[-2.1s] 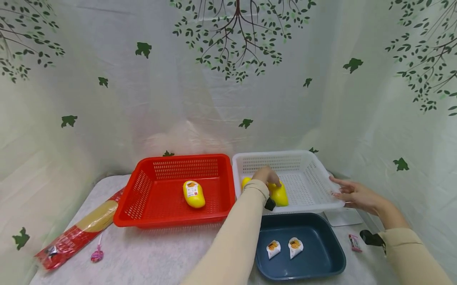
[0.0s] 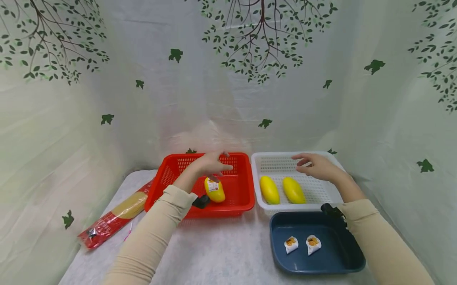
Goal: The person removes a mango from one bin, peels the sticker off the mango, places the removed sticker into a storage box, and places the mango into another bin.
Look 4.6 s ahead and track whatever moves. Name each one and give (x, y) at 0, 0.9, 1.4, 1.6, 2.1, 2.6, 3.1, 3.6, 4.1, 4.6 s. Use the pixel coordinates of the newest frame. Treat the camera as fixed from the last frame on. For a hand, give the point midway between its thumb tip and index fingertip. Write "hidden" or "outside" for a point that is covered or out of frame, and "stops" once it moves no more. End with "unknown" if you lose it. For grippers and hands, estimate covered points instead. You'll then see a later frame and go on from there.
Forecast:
left hand: (224, 163) (166, 176) (143, 187) (142, 192) (144, 196) stops
right hand: (286, 165) (242, 167) (222, 170) (216, 173) (205, 177) (202, 180) (200, 184) (198, 185) (199, 183) (196, 180)

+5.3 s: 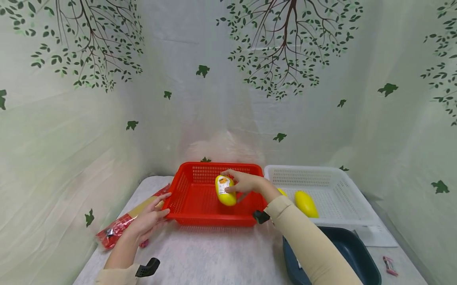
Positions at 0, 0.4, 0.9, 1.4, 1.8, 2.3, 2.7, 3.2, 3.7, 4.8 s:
yellow mango: (226, 190) (227, 193) (227, 204) (233, 213) (236, 226) (236, 241) (234, 254) (232, 256) stops
white printed fruit sticker: (224, 185) (225, 189) (226, 198) (232, 209) (235, 221) (235, 235) (232, 248) stops
left hand: (164, 201) (164, 201) (165, 200) (165, 200) (166, 200) (166, 201) (165, 201) (166, 201) (165, 201) (190, 238)
right hand: (216, 184) (217, 188) (219, 196) (224, 205) (227, 218) (227, 233) (224, 245) (222, 247) (223, 248) (227, 246)

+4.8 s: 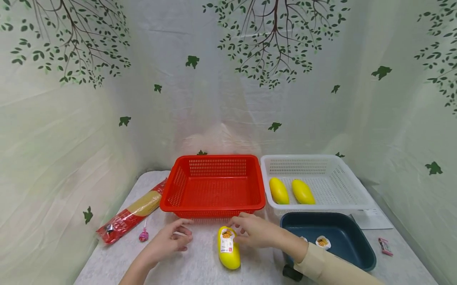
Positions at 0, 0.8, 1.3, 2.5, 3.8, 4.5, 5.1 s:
left hand: (187, 231) (215, 240) (221, 238) stops

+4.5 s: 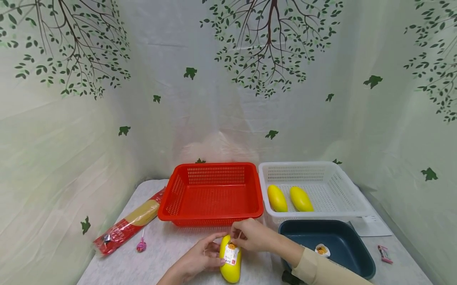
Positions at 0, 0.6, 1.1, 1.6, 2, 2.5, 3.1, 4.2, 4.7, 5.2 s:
white printed fruit sticker: (231, 253) (231, 253) (231, 253) (231, 253) (232, 254) (232, 255) (233, 256) (233, 255) (234, 257) (240, 262)
right hand: (225, 242) (225, 243) (228, 244) (226, 241) (227, 246) (230, 249) (229, 249) (232, 252) (232, 254) (236, 253)

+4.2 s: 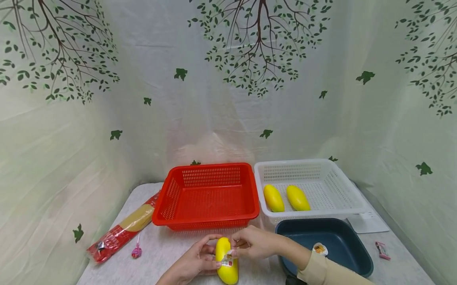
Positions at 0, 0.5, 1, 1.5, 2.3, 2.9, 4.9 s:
white printed fruit sticker: (228, 258) (230, 260) (235, 266) (245, 258) (307, 242) (335, 249) (338, 250)
right hand: (227, 255) (227, 257) (231, 256) (241, 255) (303, 241) (326, 246) (320, 239)

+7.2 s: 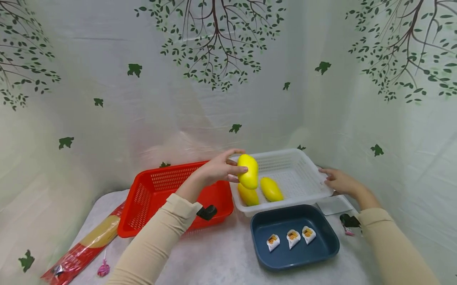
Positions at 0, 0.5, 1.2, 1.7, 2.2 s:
yellow mango: (248, 171) (270, 166) (284, 175) (288, 183) (286, 189)
left hand: (240, 162) (263, 158) (275, 167) (280, 178) (280, 179)

